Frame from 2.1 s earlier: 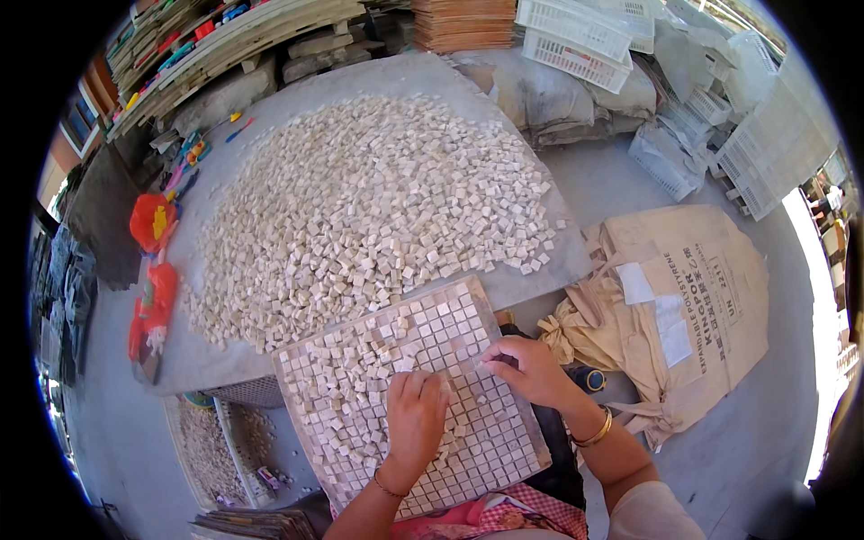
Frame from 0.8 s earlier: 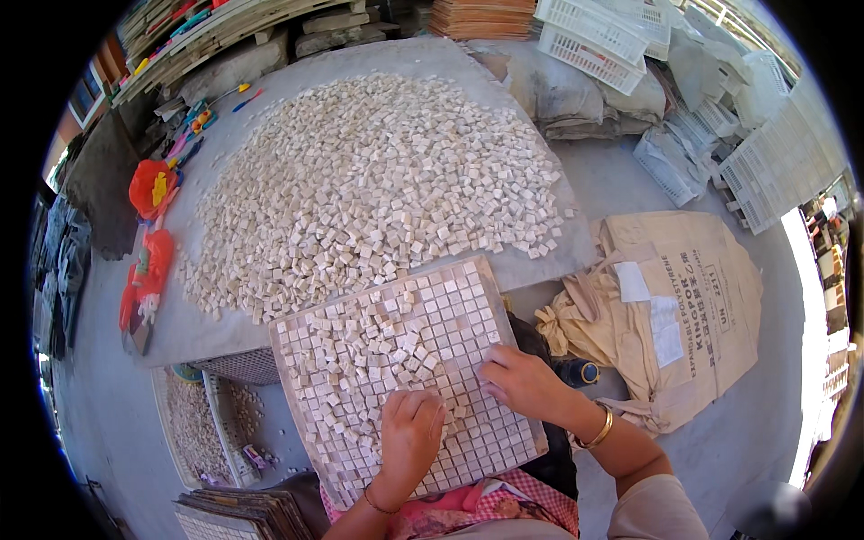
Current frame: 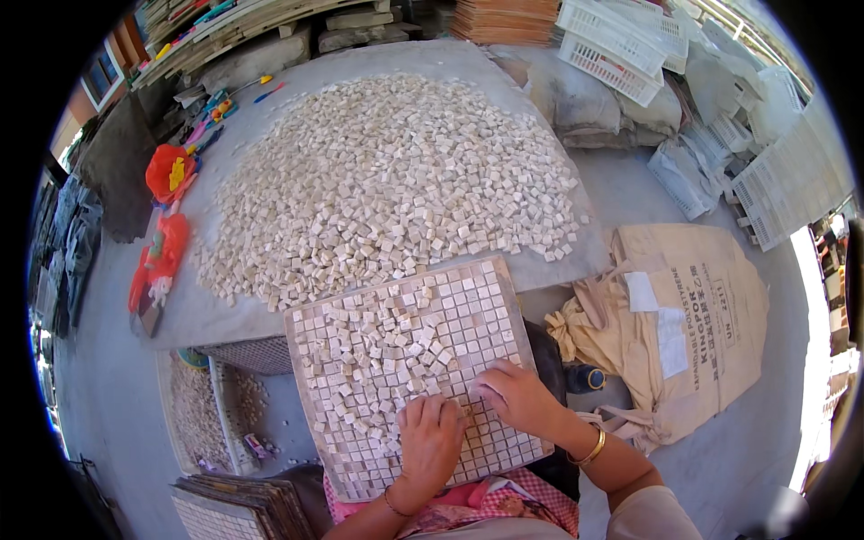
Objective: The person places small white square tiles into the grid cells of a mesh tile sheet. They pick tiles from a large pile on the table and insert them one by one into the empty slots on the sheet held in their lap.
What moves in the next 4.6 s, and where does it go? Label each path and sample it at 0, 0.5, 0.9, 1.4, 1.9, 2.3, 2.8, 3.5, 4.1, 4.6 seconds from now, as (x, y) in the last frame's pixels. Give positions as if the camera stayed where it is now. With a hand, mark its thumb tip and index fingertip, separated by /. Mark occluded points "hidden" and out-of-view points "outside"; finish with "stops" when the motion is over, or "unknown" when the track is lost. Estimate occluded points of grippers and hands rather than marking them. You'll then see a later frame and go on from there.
left hand: (464, 425)/(455, 410) (450, 404)/(445, 393) (458, 388)/(454, 375) (476, 385)/(476, 371) (461, 395)/(461, 361) (438, 419)/(441, 401) (454, 412)/(454, 398) (443, 443)/(443, 436) (453, 448)/(459, 433) (455, 443)/(459, 430)
right hand: (480, 393)/(482, 387) (471, 358)/(475, 357) (462, 355)/(463, 352) (540, 376)/(540, 373) (509, 404)/(509, 398) (511, 403)/(509, 396) (517, 405)/(519, 400) (471, 417)/(468, 409) (472, 429)/(470, 417) (491, 323)/(492, 319)

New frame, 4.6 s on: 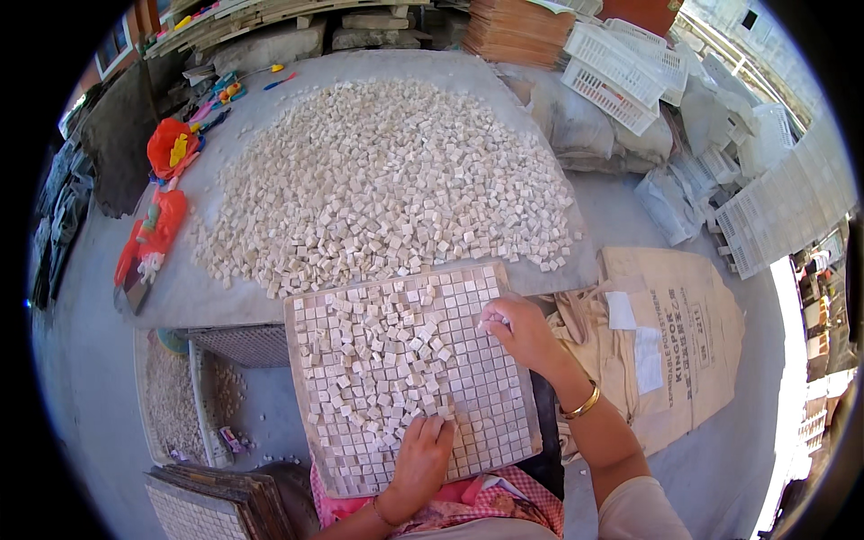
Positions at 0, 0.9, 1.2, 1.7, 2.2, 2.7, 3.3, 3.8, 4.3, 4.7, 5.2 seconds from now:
small white square tile: hidden (432, 425) (445, 438) (505, 397) hidden hidden hidden hidden hidden hidden hidden
left hand: (447, 440)/(452, 427) (428, 427)/(433, 421) (444, 434)/(456, 429) (407, 444)/(415, 440) (449, 441)/(460, 418) (454, 437)/(462, 413) (453, 426)/(458, 413) (417, 426)/(421, 420) stops
right hand: (489, 325)/(489, 321) (490, 394)/(487, 383) (459, 448)/(455, 430) (508, 403)/(506, 390) (501, 414)/(502, 405) (477, 435)/(477, 424) (484, 438)/(478, 426) (469, 425)/(468, 415) (476, 432)/(465, 418) (481, 415)/(472, 406) (482, 419)/(476, 414)

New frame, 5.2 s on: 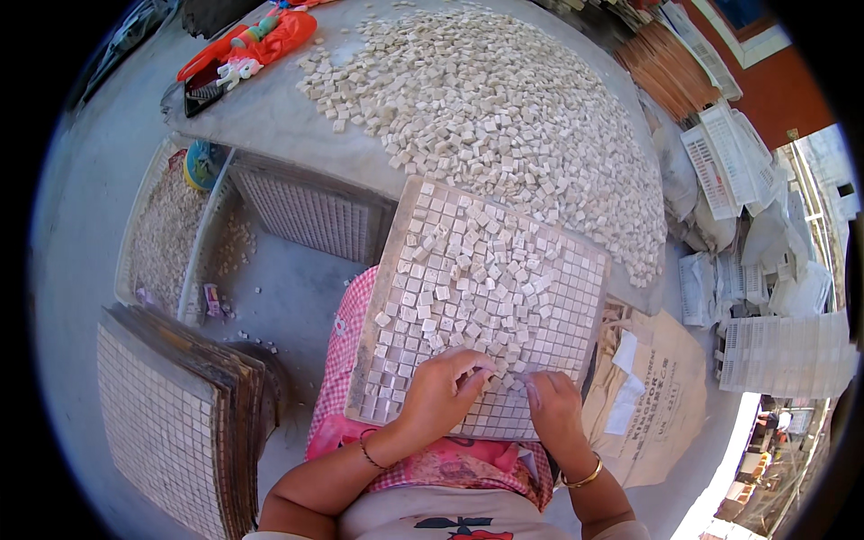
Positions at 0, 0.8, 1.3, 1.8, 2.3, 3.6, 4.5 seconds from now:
handful of small white tiles: hidden hidden hidden hidden (497, 383) (474, 417) (469, 414)
left hand: (483, 373)/(489, 368) (483, 372)/(488, 365) (478, 373)/(485, 367) (499, 395)/(514, 383) (495, 374)/(504, 375) (475, 393)/(486, 405) (470, 390)/(480, 405)
right hand: (533, 387)/(532, 381) (533, 387)/(534, 378) (529, 384)/(531, 378) (543, 401)/(546, 394) (526, 402)/(532, 395) (516, 421)/(522, 414) (505, 429)/(509, 420)

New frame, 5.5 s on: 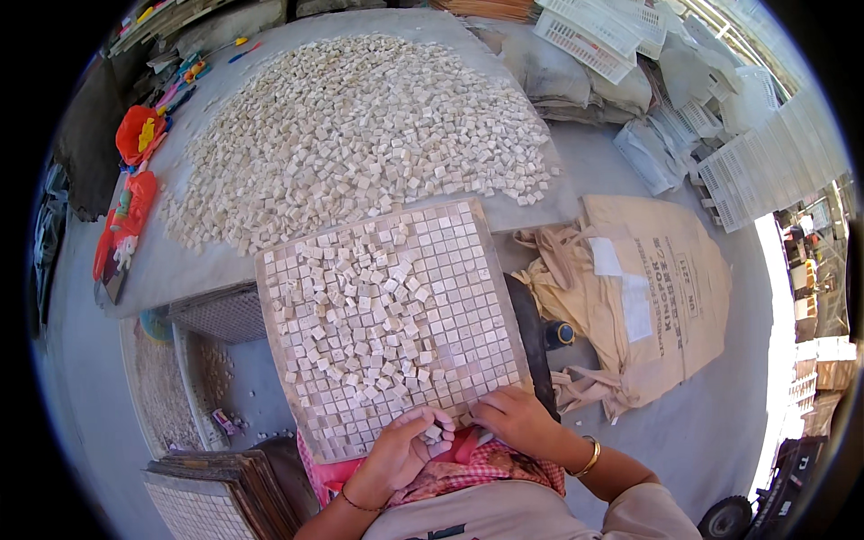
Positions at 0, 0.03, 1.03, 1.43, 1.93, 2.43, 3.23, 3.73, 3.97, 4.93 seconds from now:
handful of small white tiles: (432, 433) (434, 433) (410, 433) (392, 426) (393, 430) (396, 431) (388, 429) (378, 430) (364, 426) (373, 434)
small white square tile: hidden hidden hidden hidden hidden (471, 365) (494, 349) (506, 352) hidden hidden
left hand: (426, 411)/(442, 419) (428, 411)/(445, 418) (410, 405)/(422, 420) (390, 401)/(403, 413) (392, 403)/(407, 409) (402, 410)/(410, 410) (394, 410)/(401, 407) (374, 406)/(389, 408) (360, 399)/(372, 395) (371, 406)/(389, 408)
right hand: (480, 422)/(479, 412) (480, 421)/(480, 411) (476, 426)/(469, 415) (477, 431)/(470, 420) (462, 413)/(457, 398) (479, 364)/(477, 359) (499, 359)/(495, 351) (511, 360)/(508, 351) (477, 375)/(471, 365) (439, 367)/(434, 349)

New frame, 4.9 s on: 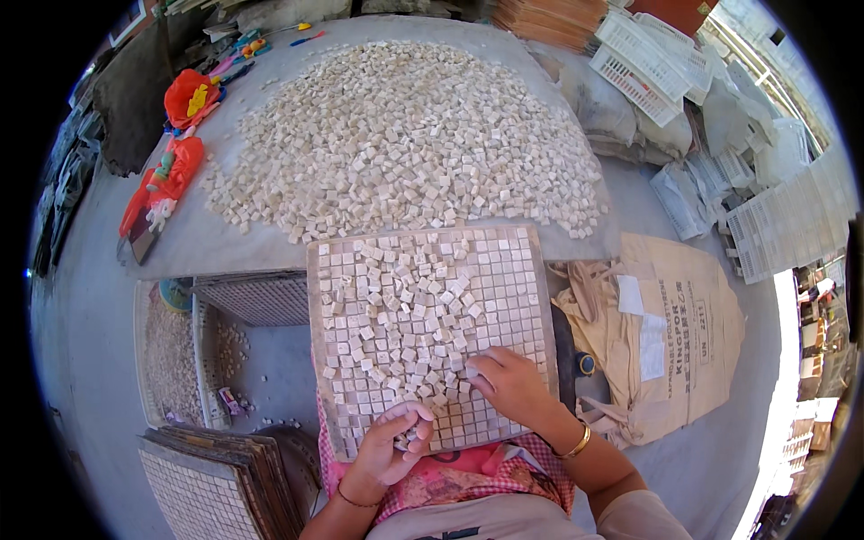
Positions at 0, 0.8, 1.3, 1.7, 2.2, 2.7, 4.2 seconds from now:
handful of small white tiles: (405, 439) (404, 438) (407, 440) (419, 436) (423, 441) (412, 445) (437, 455)
left hand: (407, 411)/(424, 416) (407, 412)/(421, 417) (409, 414)/(423, 418) (437, 420)/(448, 428) (441, 416)/(453, 426) (425, 412)/(437, 422) (451, 428)/(459, 439)
right hand: (475, 381)/(474, 364) (506, 393)/(504, 387) (500, 408)/(501, 392) (473, 367)/(473, 351) (498, 374)/(490, 363) (491, 382)/(489, 375) (465, 393)/(465, 384)

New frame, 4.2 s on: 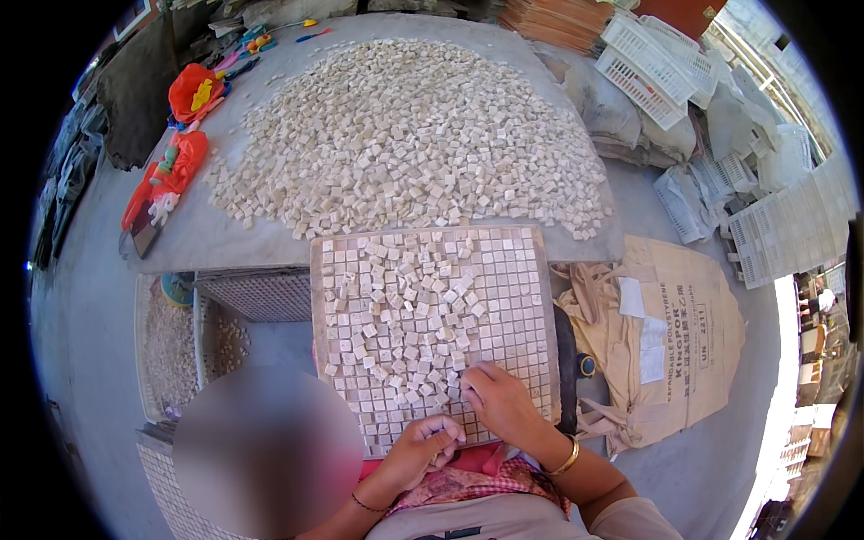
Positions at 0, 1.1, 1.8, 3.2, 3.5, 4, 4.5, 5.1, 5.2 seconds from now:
handful of small white tiles: (437, 454) (437, 455) (443, 445) (437, 454) (438, 447) (357, 428) (369, 439) stops
left hand: (452, 427)/(460, 438) (453, 428)/(463, 438) (447, 418)/(467, 427) (444, 425)/(459, 438) (441, 416)/(459, 425) (347, 399)/(364, 406) (363, 407)/(376, 419) stops
right hand: (467, 392)/(467, 383) (466, 390)/(468, 377) (474, 391)/(477, 383) (466, 385)/(471, 371) (468, 407)/(472, 394) (495, 434)/(497, 430) (462, 413)/(461, 401) (473, 389)/(470, 374) (471, 387)/(469, 374)

